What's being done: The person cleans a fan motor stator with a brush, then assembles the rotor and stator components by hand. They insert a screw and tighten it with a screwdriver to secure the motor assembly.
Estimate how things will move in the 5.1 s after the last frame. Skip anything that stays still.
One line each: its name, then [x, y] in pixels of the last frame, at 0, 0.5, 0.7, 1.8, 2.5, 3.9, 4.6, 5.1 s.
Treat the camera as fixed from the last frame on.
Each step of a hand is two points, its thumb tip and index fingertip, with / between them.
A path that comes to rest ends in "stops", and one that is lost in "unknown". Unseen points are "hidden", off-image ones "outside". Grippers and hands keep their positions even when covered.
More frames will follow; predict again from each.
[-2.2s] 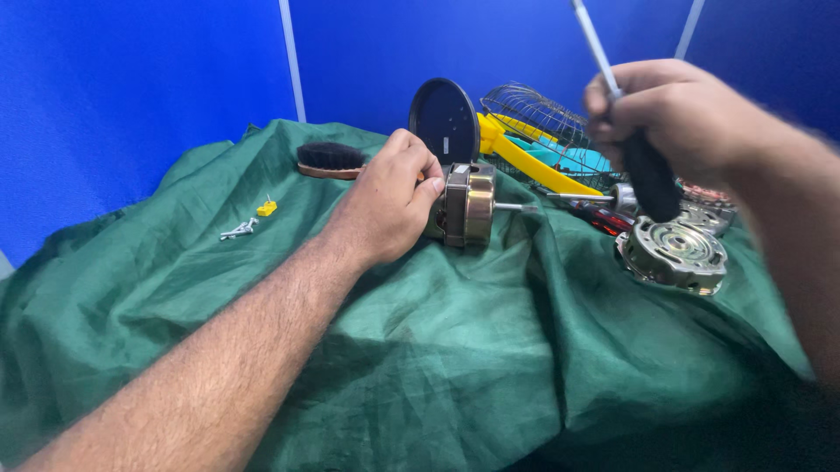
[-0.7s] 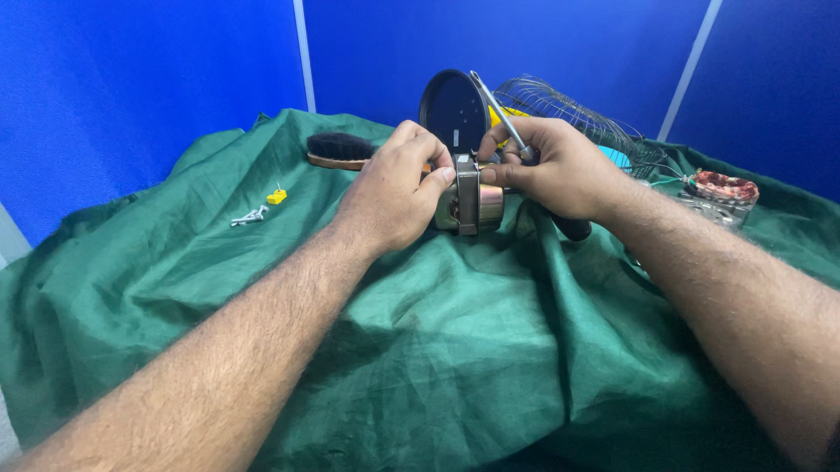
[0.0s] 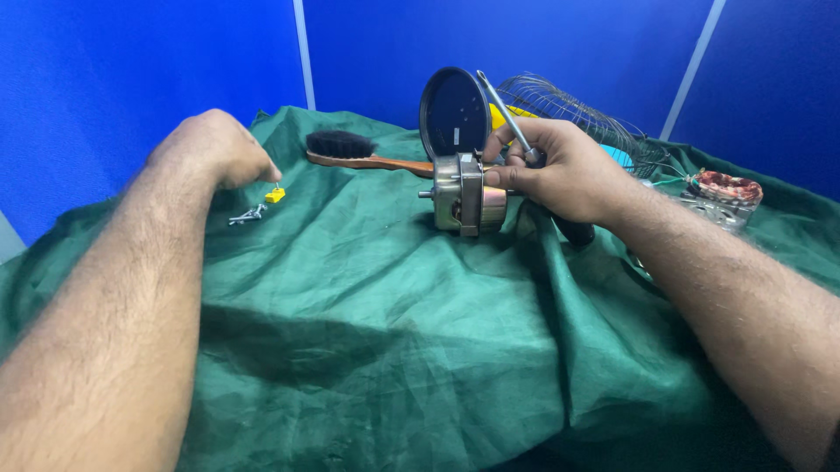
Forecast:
small metal nut: hidden hidden hidden [261, 200] hidden hidden [458, 174] [457, 176]
left hand: [276, 177]/[261, 160] [272, 204]/[243, 188] [282, 204]/[264, 190] [262, 187]/[268, 194] [267, 201]/[253, 206] [460, 171]/[463, 155] [450, 172]/[458, 161] [447, 183]/[450, 165]

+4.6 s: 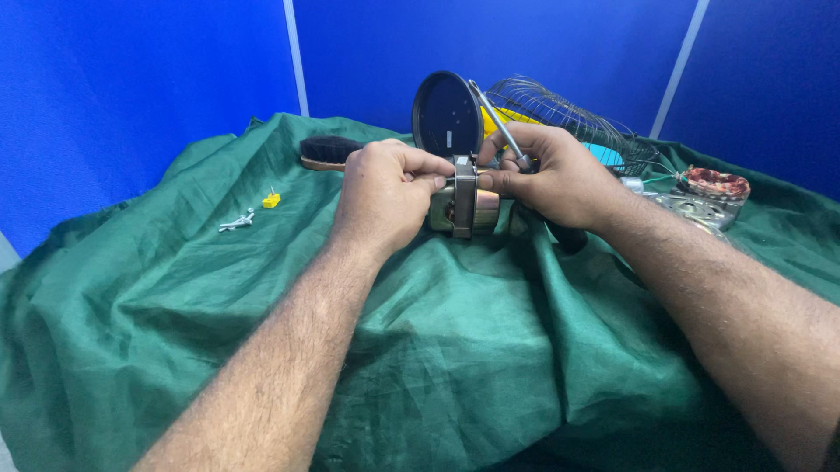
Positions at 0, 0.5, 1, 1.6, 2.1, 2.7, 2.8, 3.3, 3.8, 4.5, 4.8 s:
left hand: [441, 176]/[449, 165] [439, 187]/[441, 169] [450, 180]/[452, 170] [455, 178]/[448, 166] [440, 179]/[450, 172] [440, 173]/[452, 165] [453, 180]/[449, 167] [433, 171]/[445, 167] [441, 187]/[451, 168] [432, 203]/[441, 182] [441, 212]/[446, 176]

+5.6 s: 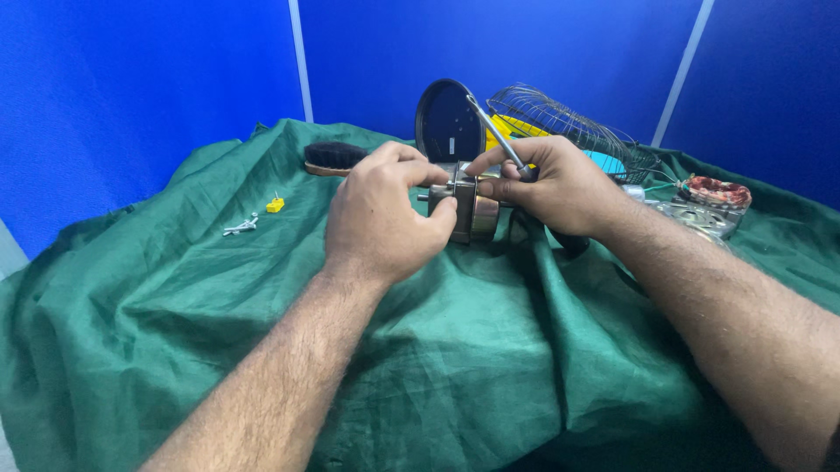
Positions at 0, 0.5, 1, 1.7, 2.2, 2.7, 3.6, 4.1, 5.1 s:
black-handled screwdriver: [526, 173] [533, 156] [553, 160] [576, 197] [575, 196] [577, 194] [572, 171] stops
left hand: [445, 202]/[445, 185] [507, 139]/[497, 117] [455, 145]/[451, 140] [439, 183]/[441, 179] stops
right hand: [480, 191]/[470, 177] [532, 178]/[515, 158] [564, 172]/[552, 157] [577, 203]/[576, 192] [607, 215]/[604, 193] [623, 203]/[618, 186] [640, 125]/[617, 150] [654, 159]/[640, 143] [654, 150]/[641, 148]

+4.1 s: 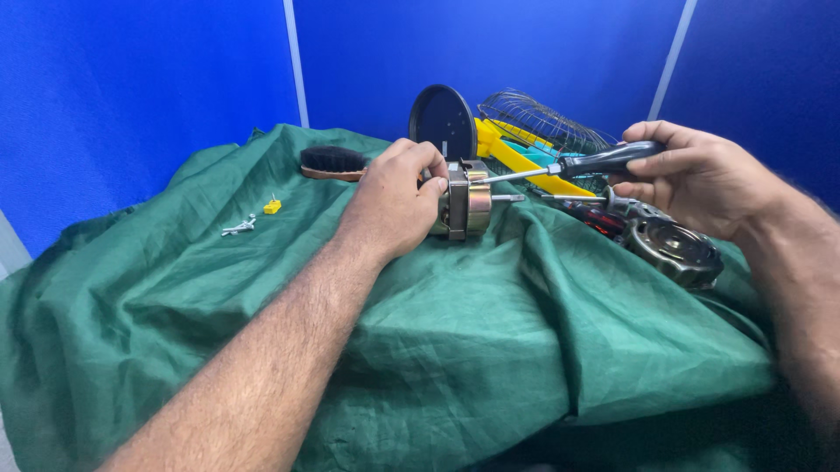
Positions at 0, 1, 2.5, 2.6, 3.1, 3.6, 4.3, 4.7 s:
right hand: [648, 159]/[634, 143] [648, 150]/[635, 148] [633, 153]/[625, 155] [636, 177]/[627, 155] [643, 176]/[629, 153] [649, 170]/[637, 160] [651, 139]/[626, 162] [635, 154]/[623, 154]

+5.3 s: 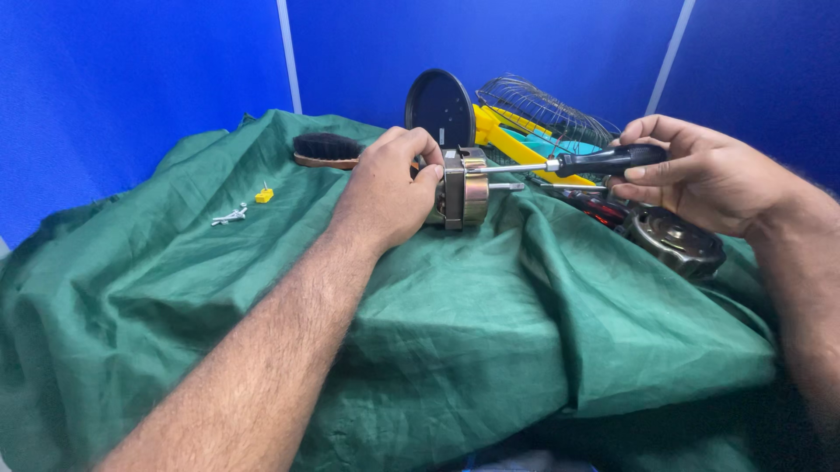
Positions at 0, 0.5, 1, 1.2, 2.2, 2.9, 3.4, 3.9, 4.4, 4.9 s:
right hand: [646, 165]/[633, 147] [644, 157]/[635, 143] [636, 128]/[619, 134] [639, 154]/[627, 141] [638, 142]/[624, 135] [645, 147]/[640, 131] [653, 136]/[642, 128] [647, 136]/[637, 128] stops

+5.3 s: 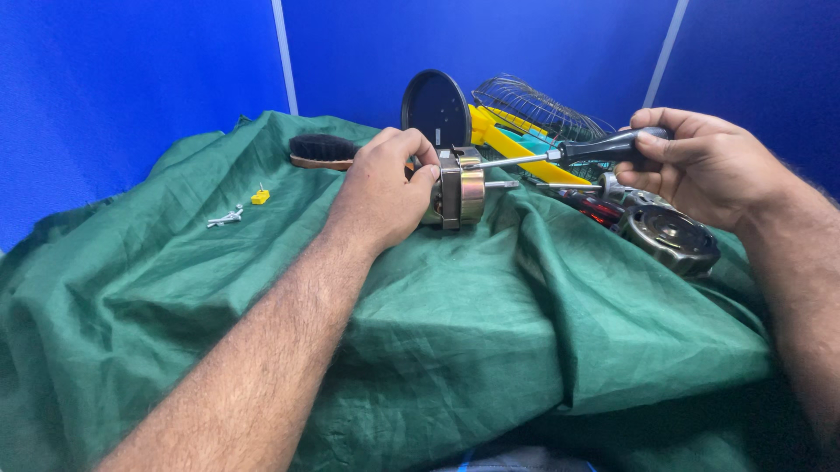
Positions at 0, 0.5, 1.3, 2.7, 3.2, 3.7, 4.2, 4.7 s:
right hand: [644, 133]/[630, 130] [645, 134]/[631, 128] [643, 133]/[629, 129] [644, 132]/[630, 128] [643, 133]/[628, 129] [638, 123]/[614, 143] [637, 126]/[625, 125] [633, 118]/[617, 121]

